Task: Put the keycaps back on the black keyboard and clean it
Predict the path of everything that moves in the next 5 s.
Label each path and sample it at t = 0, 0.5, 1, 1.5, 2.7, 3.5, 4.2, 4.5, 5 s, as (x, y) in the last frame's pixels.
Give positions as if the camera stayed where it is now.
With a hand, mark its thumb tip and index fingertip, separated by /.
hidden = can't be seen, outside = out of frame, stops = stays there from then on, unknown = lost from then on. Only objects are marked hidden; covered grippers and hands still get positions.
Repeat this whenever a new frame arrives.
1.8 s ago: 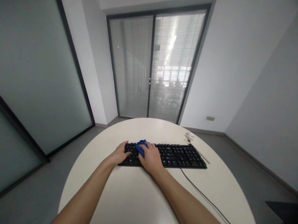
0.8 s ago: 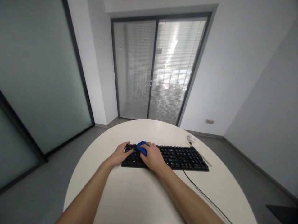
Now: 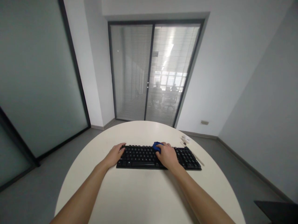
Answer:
black keyboard: (157, 157) (158, 157) (159, 157) (158, 157) (147, 159) stops
blue cloth: (157, 147) (140, 148) (138, 154) (151, 155) (154, 149) (183, 156) (166, 164) (180, 164) (180, 148)
left hand: (125, 148)/(126, 144) (125, 147)/(127, 144) (124, 147)/(127, 144) (125, 148)/(126, 144) (144, 159)/(143, 149) stops
right hand: (158, 151)/(156, 147) (140, 152)/(139, 147) (138, 163)/(134, 157) (152, 164)/(146, 157) (155, 156)/(150, 148) (181, 162)/(179, 154) (169, 176)/(160, 166) (182, 173)/(175, 163) (179, 152)/(177, 147)

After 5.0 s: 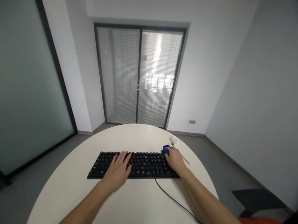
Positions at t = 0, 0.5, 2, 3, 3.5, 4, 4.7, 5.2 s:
black keyboard: (134, 165) (135, 165) (135, 164) (134, 170) (135, 176) (147, 166) (162, 155) (165, 150)
blue cloth: (167, 150) (147, 152) (179, 145) (185, 151) stops
left hand: (130, 165)/(131, 155) (131, 164)/(131, 154) (132, 182)/(135, 154) (130, 188)/(135, 157) (131, 197)/(140, 163) (134, 173)/(139, 158) (137, 177)/(140, 162) (136, 178)/(139, 163)
right hand: (167, 153)/(165, 149) (149, 159)/(144, 151) (177, 147)/(179, 141) (183, 207)/(176, 206) (174, 198)/(166, 179) (162, 191)/(163, 163) (163, 168)/(172, 157) (161, 159)/(171, 151)

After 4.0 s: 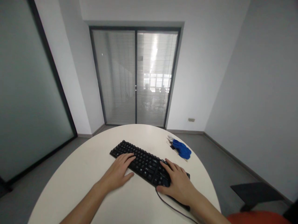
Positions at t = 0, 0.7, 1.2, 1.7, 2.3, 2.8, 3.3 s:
black keyboard: (144, 166) (160, 154) (163, 149) stops
left hand: (132, 173)/(137, 158) (135, 177)/(138, 162) (134, 177)/(137, 163) (134, 177)/(137, 163) (133, 166)/(132, 155) (134, 170)/(131, 157) (134, 170)/(132, 158)
right hand: (160, 189)/(161, 162) (160, 167)/(170, 156) (159, 158)/(169, 150) (159, 154)/(169, 147) (139, 161)/(143, 150) (136, 170)/(139, 156) (137, 170)/(139, 156)

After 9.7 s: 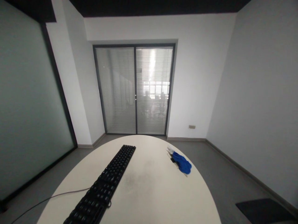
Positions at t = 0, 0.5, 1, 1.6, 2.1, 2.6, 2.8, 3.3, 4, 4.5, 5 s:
black keyboard: (110, 179) (110, 179) (111, 176) (101, 168) (96, 165) (93, 167) (92, 167) (91, 168) (89, 170) stops
blue cloth: (182, 163) (182, 163) (176, 161) (157, 164) (125, 169) (115, 170) (114, 169) (112, 167) stops
crumpled white tissue: (170, 151) (170, 151) (169, 150) (152, 154) (122, 155) (121, 151) (121, 151) (119, 151) stops
small wooden-handled brush: (176, 163) (176, 163) hidden hidden hidden (107, 178) (107, 177) (106, 174) stops

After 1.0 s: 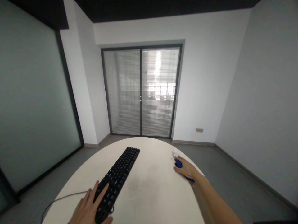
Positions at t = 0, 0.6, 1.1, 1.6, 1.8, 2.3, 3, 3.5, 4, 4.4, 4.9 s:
black keyboard: (115, 179) (105, 170) (100, 167) (97, 168) (96, 168) (95, 169) (93, 172) stops
blue cloth: (183, 167) (162, 169) (129, 172) (118, 173) (118, 172) (116, 169) stops
crumpled white tissue: (175, 155) (156, 158) (126, 158) (125, 154) (125, 154) (123, 153) stops
left hand: (104, 212)/(104, 184) (99, 189)/(98, 174) (98, 182)/(95, 170) (95, 184)/(93, 172) (94, 185)/(92, 173) (95, 183)/(90, 170) (143, 176)/(143, 167) (143, 178)/(143, 166) (141, 174)/(142, 165) stops
right hand: (176, 167)/(175, 157) (156, 171)/(154, 162) (121, 172)/(122, 164) (112, 162)/(120, 157) (113, 167)/(121, 156) (114, 169)/(122, 158) (153, 172)/(154, 163) (151, 171)/(154, 161) (148, 171)/(149, 161) stops

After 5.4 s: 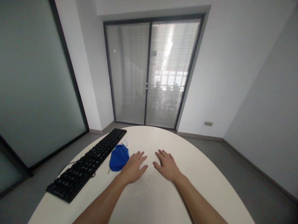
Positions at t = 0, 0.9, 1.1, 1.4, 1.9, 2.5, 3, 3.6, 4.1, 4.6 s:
blue cloth: (119, 158) (119, 158) (119, 158) (117, 158) (120, 157) (117, 156) (113, 157) (115, 158) (115, 158) (117, 156)
crumpled white tissue: (126, 142) (126, 142) (126, 142) (126, 142) (126, 142) (126, 142) (126, 142) (127, 130) (151, 156) (152, 159)
left hand: (147, 166)/(147, 157) (147, 166)/(147, 157) (146, 165)/(147, 156) (135, 159)/(133, 148) (126, 156)/(129, 155) (120, 154)/(123, 150) (129, 153)/(129, 147) (130, 142)/(129, 134) (148, 155)/(152, 152) (120, 157)/(123, 151)

